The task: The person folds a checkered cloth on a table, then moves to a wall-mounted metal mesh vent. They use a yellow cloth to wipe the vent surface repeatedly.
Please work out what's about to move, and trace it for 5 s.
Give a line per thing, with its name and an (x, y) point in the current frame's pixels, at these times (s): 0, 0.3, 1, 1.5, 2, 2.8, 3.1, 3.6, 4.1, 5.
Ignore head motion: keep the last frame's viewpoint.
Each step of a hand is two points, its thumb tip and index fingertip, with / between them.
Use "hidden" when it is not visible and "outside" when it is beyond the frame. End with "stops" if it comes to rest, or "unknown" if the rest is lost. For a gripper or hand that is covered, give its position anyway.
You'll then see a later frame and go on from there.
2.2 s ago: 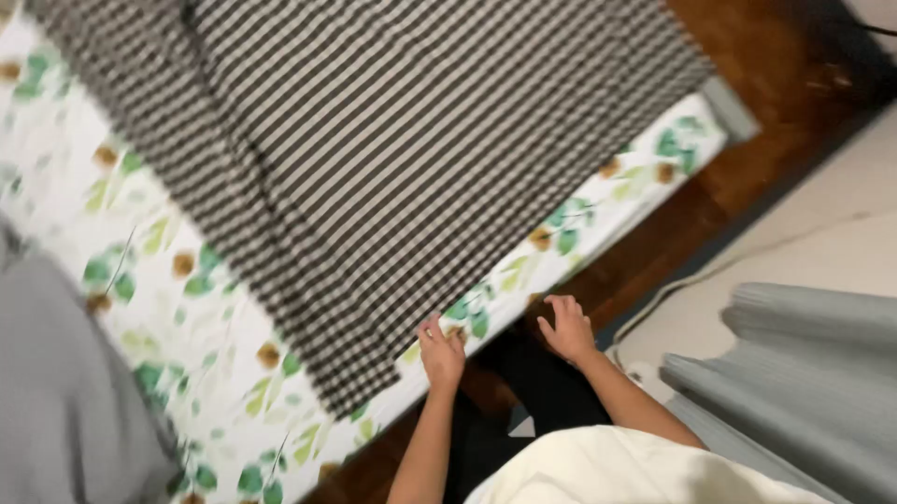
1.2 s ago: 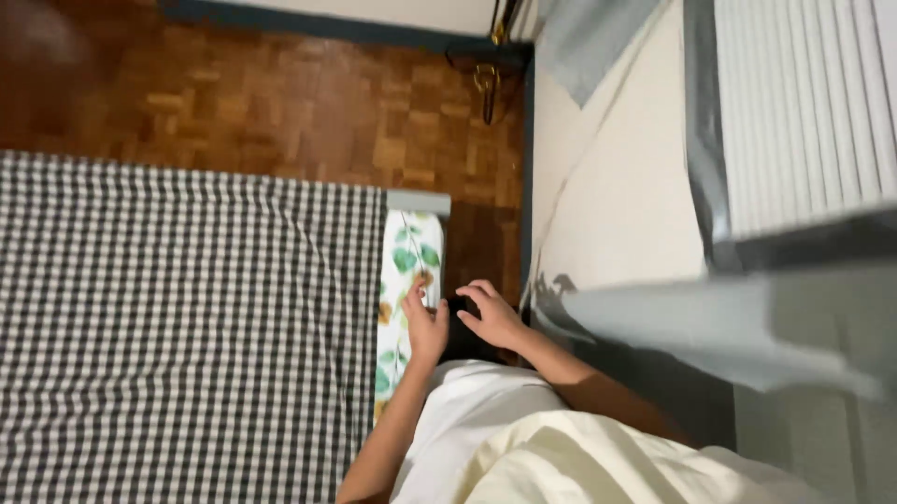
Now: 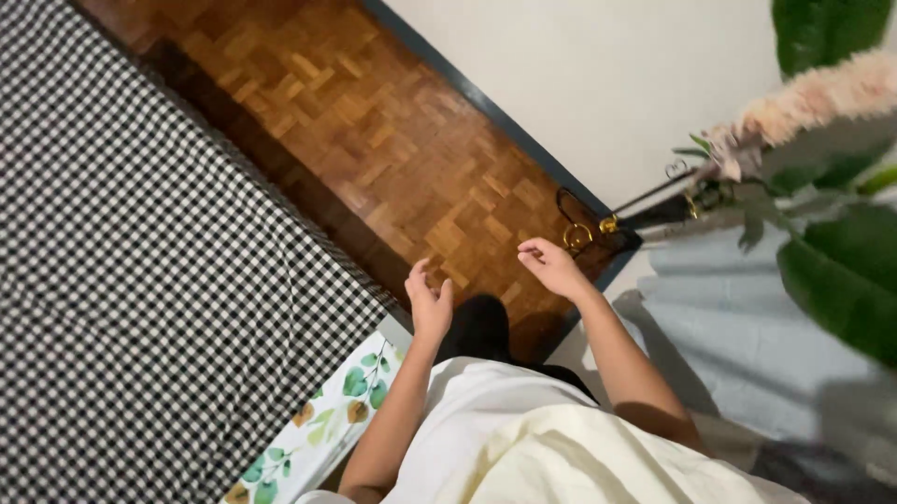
left hand: (447, 281)/(427, 262) (448, 226)/(426, 213) (353, 16)/(325, 2) outside outside outside outside outside outside outside
right hand: (523, 259)/(520, 249) (499, 214)/(494, 206) outside outside outside outside outside outside outside outside

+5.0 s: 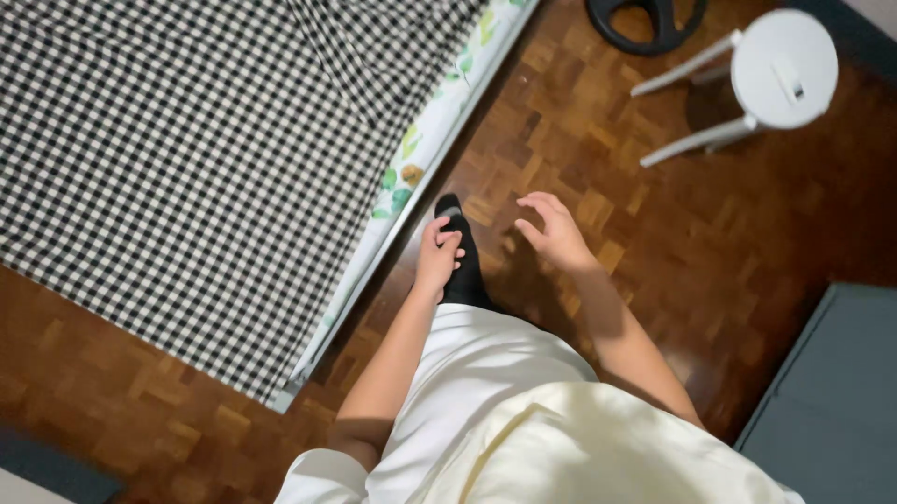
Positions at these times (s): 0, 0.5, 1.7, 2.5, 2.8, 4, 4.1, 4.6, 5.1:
black and white checkered cloth: (203, 140) (203, 140) (316, 101) (318, 100) (314, 102) (298, 96) (299, 88) (307, 55) (307, 55)
left hand: (458, 236)/(448, 223) (431, 154)/(416, 146) (406, 116)/(397, 105) (413, 109)/(413, 111) (418, 107)/(415, 118) (438, 74)/(431, 69) (447, 56)/(439, 51) (468, 14)/(461, 4) (479, 26)/(470, 16)
right hand: (518, 225)/(519, 203) (530, 128)/(525, 112) (472, 7)/(468, 5) (488, 8)/(492, 13) (500, 23)/(494, 14) (420, 74)/(425, 78) (435, 58)/(438, 61) (449, 23)/(445, 19) (456, 9)/(452, 2)

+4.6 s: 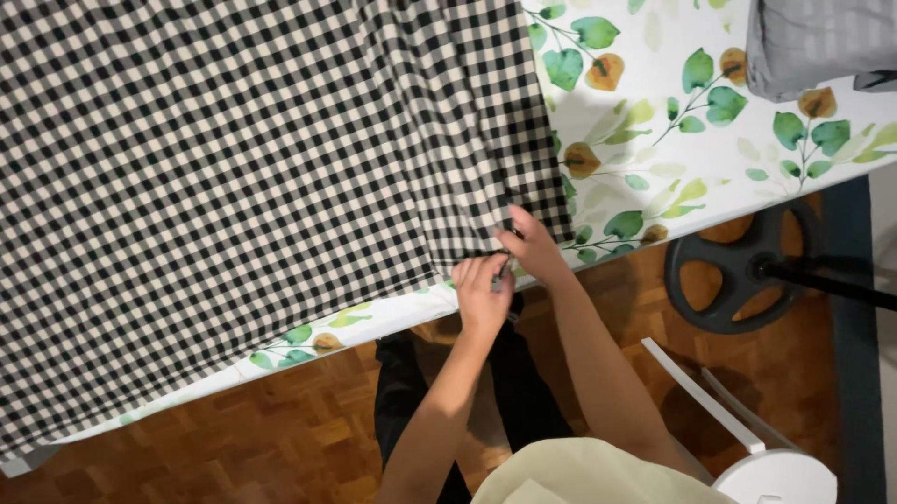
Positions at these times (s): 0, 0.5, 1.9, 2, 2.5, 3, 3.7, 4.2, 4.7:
black and white checkered cloth: (266, 161) (276, 151) (265, 138) (273, 144) (300, 178) (243, 154) (233, 147) (280, 112) (282, 110)
left hand: (510, 268)/(508, 258) (522, 269)/(519, 257) (536, 256)/(525, 239) (546, 252)/(527, 243) (531, 200)/(515, 190) (522, 189)/(504, 175) (498, 124)/(478, 111) (482, 62)/(459, 52) (459, 77)/(450, 64)
right hand: (492, 233)/(496, 218) (517, 219)/(521, 202) (517, 161)/(527, 167) (521, 166)/(533, 170) (530, 134)/(526, 125) (491, 100)/(498, 80) (491, 13)/(485, 30) outside outside

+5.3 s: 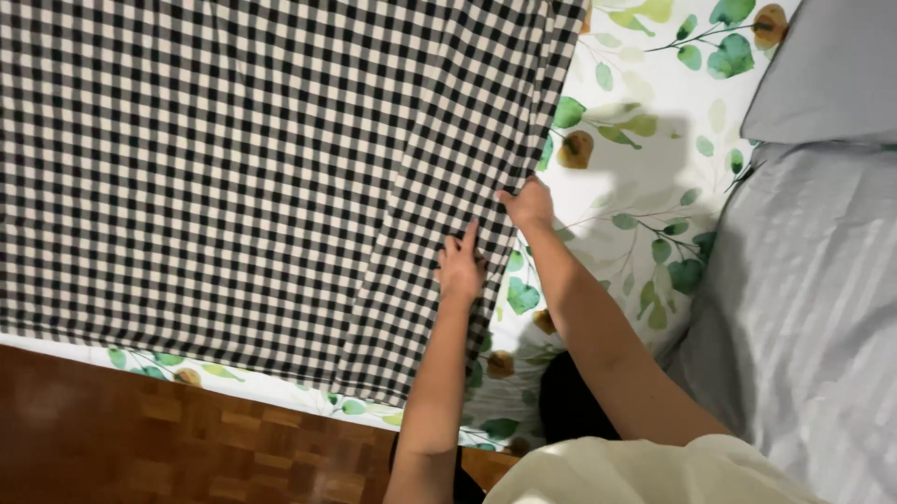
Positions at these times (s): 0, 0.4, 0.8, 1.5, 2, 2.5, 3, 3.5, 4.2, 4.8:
black and white checkered cloth: (273, 175) (238, 143) (273, 123) (331, 107) (332, 108) (319, 116) (297, 150) (305, 249) (325, 272) (339, 271)
left hand: (483, 264)/(476, 224) (476, 265)/(478, 219) (491, 252)/(480, 214) (535, 120)/(518, 88) (548, 137)/(534, 114) (398, 188)/(368, 186) (378, 289)/(365, 302) (362, 380)/(345, 398) (428, 400)/(442, 412) (450, 409)/(461, 429)
right hand: (500, 194)/(524, 192) (503, 191)/(530, 186) (504, 190)/(519, 190) (543, 9)/(543, 26) (570, 44)/(578, 49) (553, 51)/(572, 68) (534, 127)/(549, 146) (480, 271)/(495, 282) (471, 346)/(491, 347) (479, 364)/(498, 372)

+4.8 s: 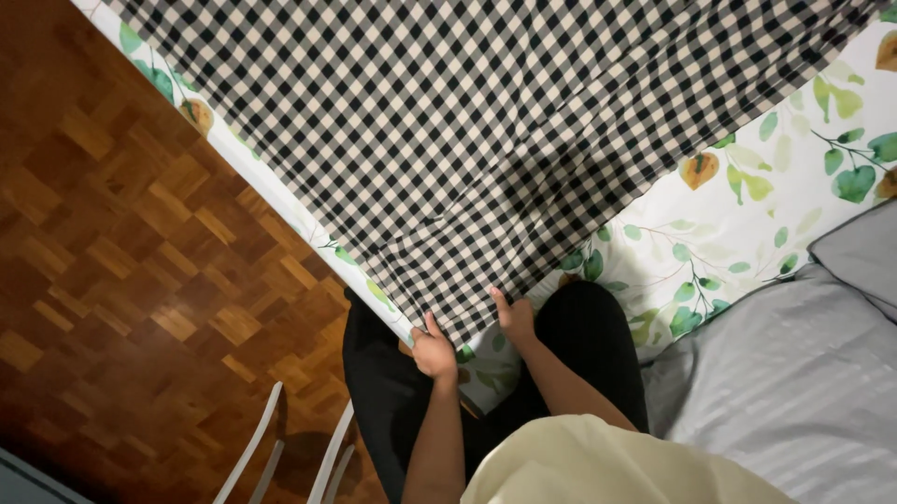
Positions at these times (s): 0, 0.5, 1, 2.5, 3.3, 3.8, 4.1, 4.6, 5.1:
black and white checkered cloth: (476, 119) (473, 127) (473, 127) outside outside outside outside outside outside
left hand: (430, 313)/(425, 335) (434, 271)/(403, 264) (422, 227)/(413, 206) (847, 18)/outside outside outside outside outside outside
right hand: (487, 290)/(493, 306) (533, 252)/(576, 247) (548, 240)/(550, 237) outside outside outside outside outside outside

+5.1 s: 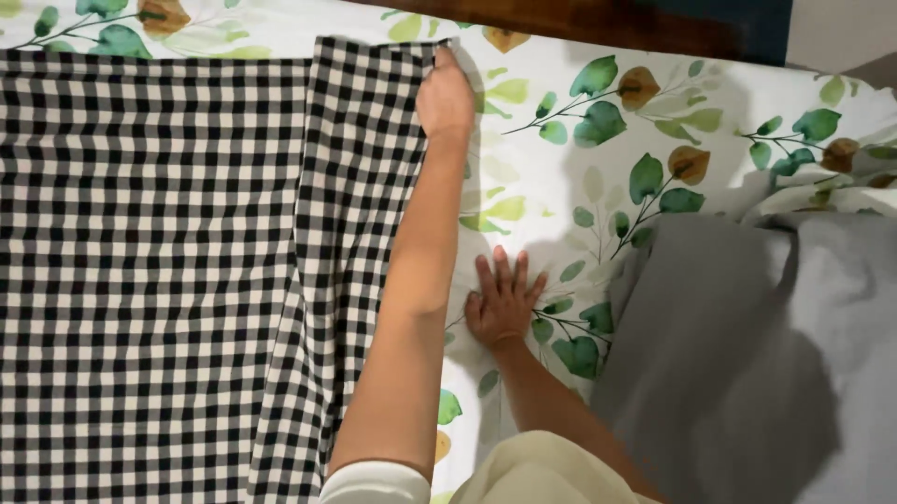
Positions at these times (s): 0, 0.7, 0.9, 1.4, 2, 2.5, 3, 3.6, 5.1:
black and white checkered cloth: (196, 280) (159, 407) (150, 423) (142, 465) (132, 386) (137, 369) (162, 350) (163, 380) (162, 355)
left hand: (447, 68)/(442, 61) (417, 282)/(384, 267) (395, 276)/(386, 262) (290, 328)/(262, 331) (335, 220)/(314, 220) (315, 192)/(305, 197) (292, 106)/(287, 108) (410, 173)/(409, 184) (264, 128)/(272, 85)

